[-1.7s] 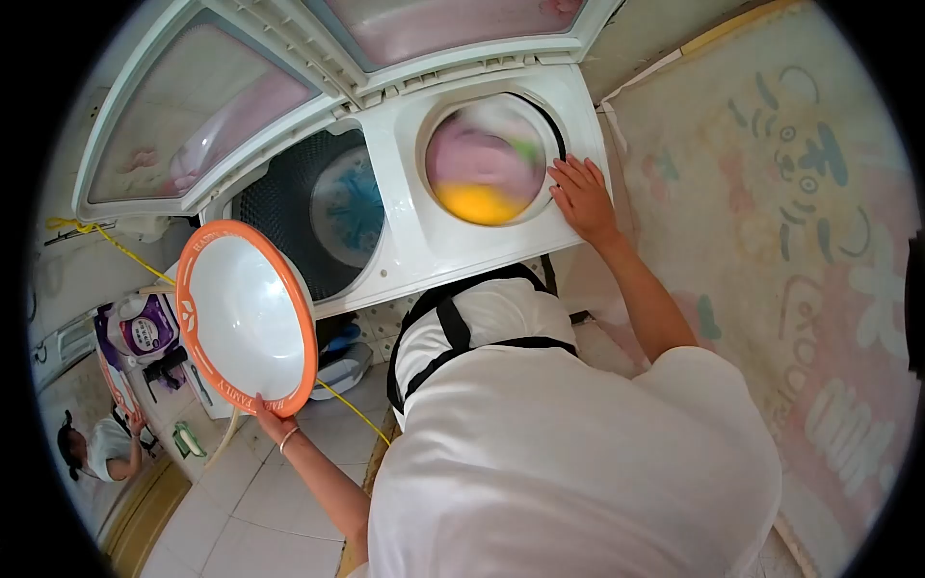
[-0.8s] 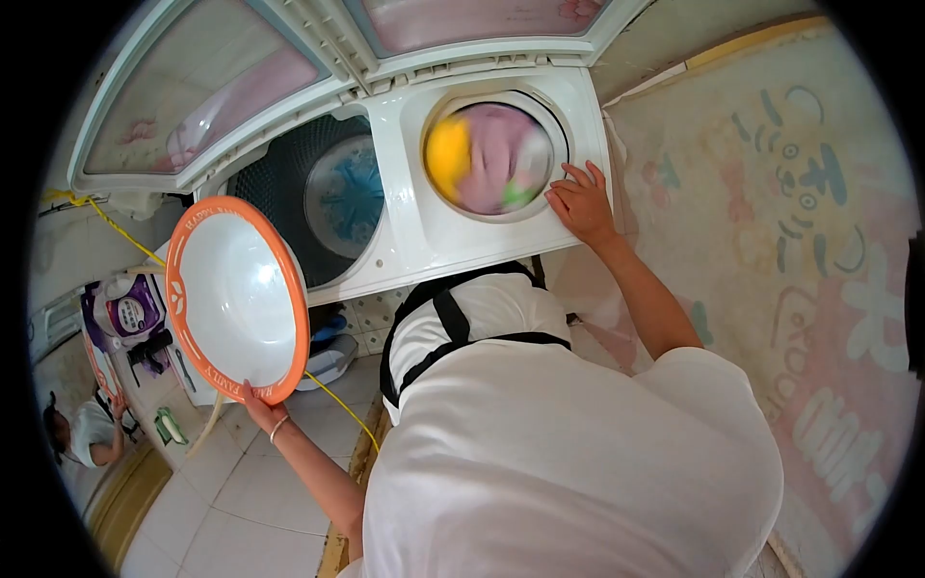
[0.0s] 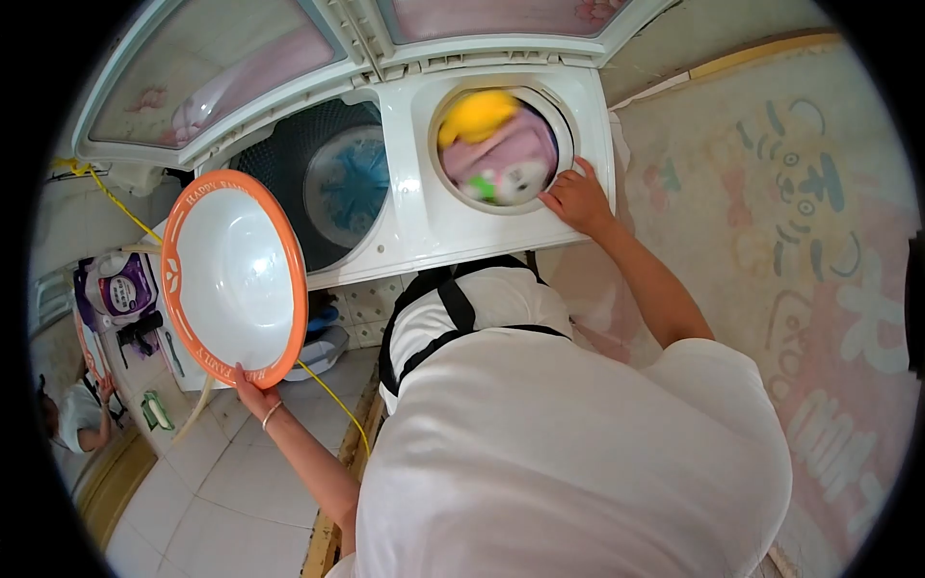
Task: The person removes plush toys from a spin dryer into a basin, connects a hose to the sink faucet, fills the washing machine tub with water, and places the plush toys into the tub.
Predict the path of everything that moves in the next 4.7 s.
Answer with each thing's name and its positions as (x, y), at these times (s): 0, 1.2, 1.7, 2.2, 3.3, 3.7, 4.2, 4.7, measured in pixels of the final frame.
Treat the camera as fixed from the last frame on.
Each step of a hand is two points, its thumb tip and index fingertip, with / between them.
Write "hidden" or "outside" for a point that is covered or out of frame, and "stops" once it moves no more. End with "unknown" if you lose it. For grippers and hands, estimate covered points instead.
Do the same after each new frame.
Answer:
orange-rimmed white basin: (234, 279) (237, 275) (244, 263) (278, 253) (254, 271) (274, 260) (482, 124) (527, 92)
yellow plush toy: (478, 114) (479, 188) (445, 129) (491, 95) stops
white and green cat plush toy: (510, 182) (510, 182) (497, 149) (485, 120) (513, 21) stops
pink translucent spin dryer lid: (499, 20) (499, 20) (499, 20) (499, 20) (461, 9) (491, 121) (338, 196) (338, 196)
left hand: (237, 363)/(240, 355) (236, 363)/(241, 353) (241, 362)/(236, 355) (253, 362)/(244, 349) (247, 382)/(244, 373) (236, 387)/(240, 371) (391, 199)/(389, 181) (368, 209)/(377, 197)
right hand: (544, 197)/(557, 197) (486, 205)/(496, 153) (487, 76)/(470, 82) (482, 149)/(490, 104) outside (510, 232)/(493, 206) (665, 113)/(643, 99) (650, 127)/(666, 101)

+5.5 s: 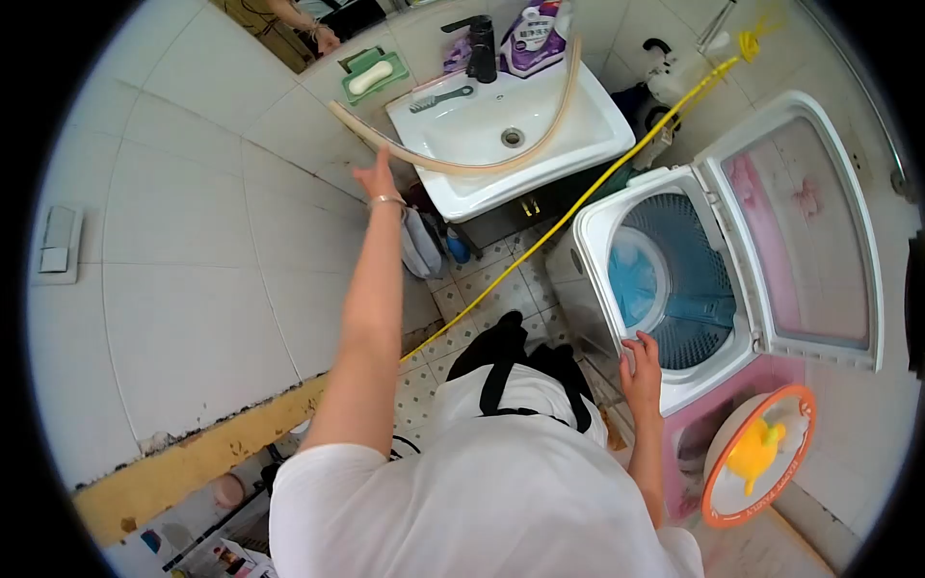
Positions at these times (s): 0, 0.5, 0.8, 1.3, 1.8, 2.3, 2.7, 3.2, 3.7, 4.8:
beige hose: (484, 169) (449, 167) (419, 190) (523, 229) (535, 197) (552, 235) (567, 234) (564, 222) (554, 221) (530, 208)
left hand: (386, 146)/(355, 162) (312, 84)/(330, 106) unknown
right hand: (627, 356)/(628, 341) (593, 242)/(597, 222) (584, 166)/(582, 167) (652, 273)/(658, 258) (522, 158)/(531, 127) (477, 62)/(480, 78) (455, 57)/(460, 65) (456, 57)/(456, 63) (458, 56)/(458, 61) (471, 27)/(467, 13)

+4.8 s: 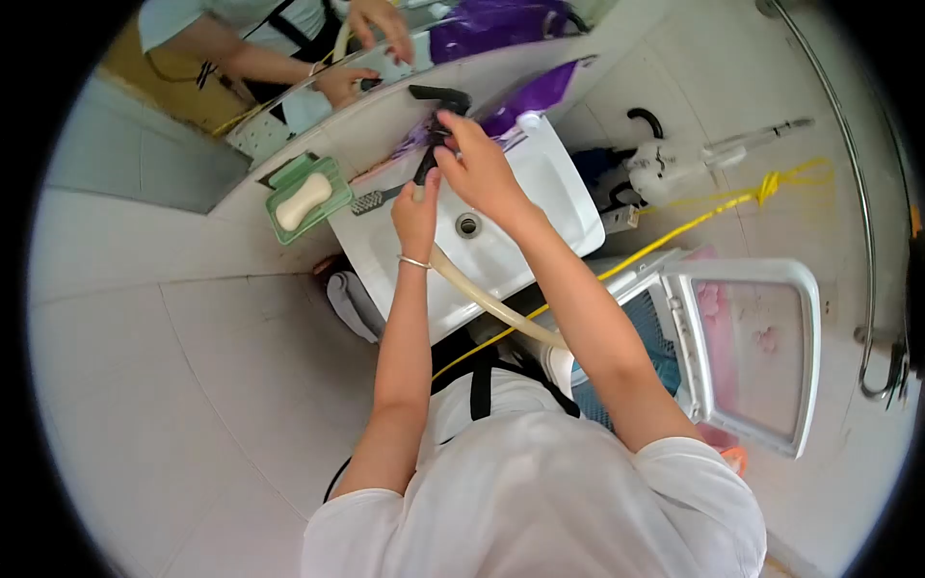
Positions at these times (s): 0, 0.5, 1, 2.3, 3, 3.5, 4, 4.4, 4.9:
beige hose: (488, 302) (515, 324) (530, 332) (557, 397) (543, 378) (537, 372) (533, 392) (538, 394) (545, 394)
right hand: (448, 150)/(441, 120) (618, 368)/(633, 346) (592, 338)/(599, 329) (605, 428)/(612, 426) (596, 407)/(609, 405) (599, 382)/(604, 381) (595, 387)/(603, 388) (599, 396)/(610, 395) (610, 387)/(622, 386)

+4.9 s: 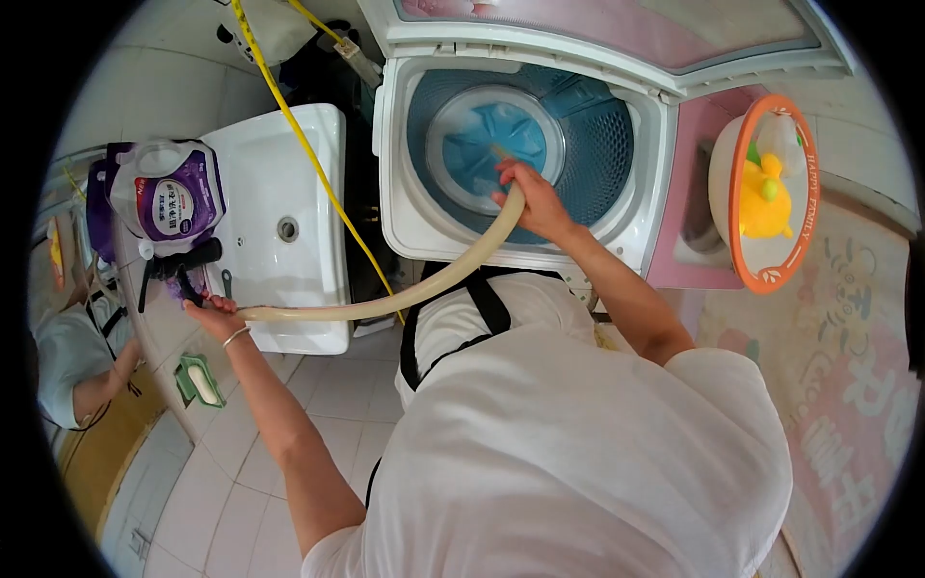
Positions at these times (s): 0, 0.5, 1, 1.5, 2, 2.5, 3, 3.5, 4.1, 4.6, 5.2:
beige hose: (426, 289) (426, 285) (423, 291) (414, 295) (416, 289) (393, 273) (427, 306) (420, 302) (391, 271) (412, 275) (361, 301)
right hand: (498, 197)/(508, 182) (488, 190)/(499, 176) (502, 201)/(508, 191) (520, 217)/(517, 204) (509, 191)/(508, 180) (530, 220)/(515, 206) (450, 143)/(444, 132) (461, 137)/(456, 134) (490, 183)/(494, 195) (535, 176)/(552, 159) (486, 190)/(499, 174)

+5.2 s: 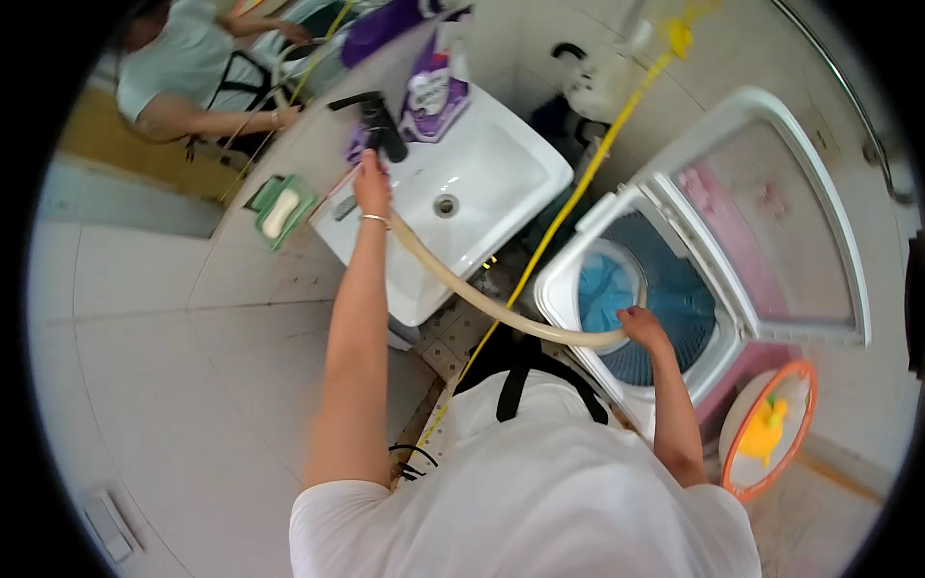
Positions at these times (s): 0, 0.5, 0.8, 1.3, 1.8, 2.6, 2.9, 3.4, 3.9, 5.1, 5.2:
beige hose: (484, 303) (448, 273) (480, 292) (510, 297) (540, 333) (528, 336) (528, 335) (457, 277) (460, 274) (540, 304) (540, 303)
left hand: (366, 150)/(382, 173) (369, 155)/(384, 172) (368, 147)/(383, 168) (373, 147)/(385, 165) (382, 147)/(392, 167) (382, 149)/(393, 170) (379, 148)/(390, 172) (367, 150)/(380, 171) (374, 151)/(390, 172) (388, 158)/(400, 169) (387, 157)/(399, 169)
right hand: (615, 311)/(622, 309) (359, 139)/(345, 108) (508, 243)/(501, 235) (610, 318)/(615, 298) (629, 385)/(638, 374) (624, 367)/(631, 351) (623, 356)/(626, 332) (429, 183)/(416, 162) (352, 138)/(351, 137) (341, 141)/(339, 143) (341, 142)/(340, 142)

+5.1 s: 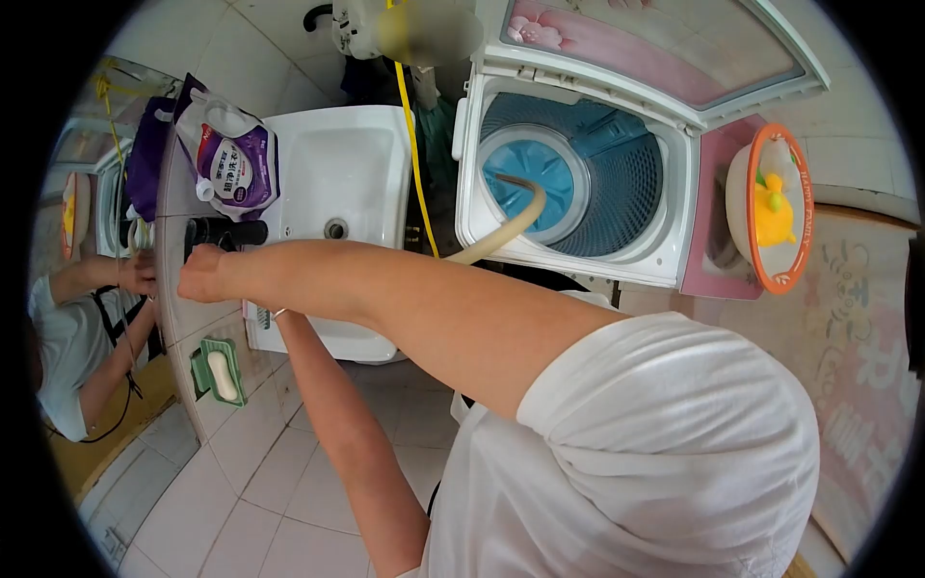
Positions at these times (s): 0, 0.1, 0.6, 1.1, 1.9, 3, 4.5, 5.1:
beige hose: (477, 250) (477, 249) (472, 252) (495, 237) (459, 263) (505, 275) (494, 303) (490, 289)
right hand: (202, 289)/(204, 289) (203, 289)/(204, 289) (209, 290)/(210, 288) (270, 302)/(260, 303) (537, 154)/(527, 151) (617, 250)/(619, 234) (586, 214)/(581, 192) (601, 226)/(597, 211)

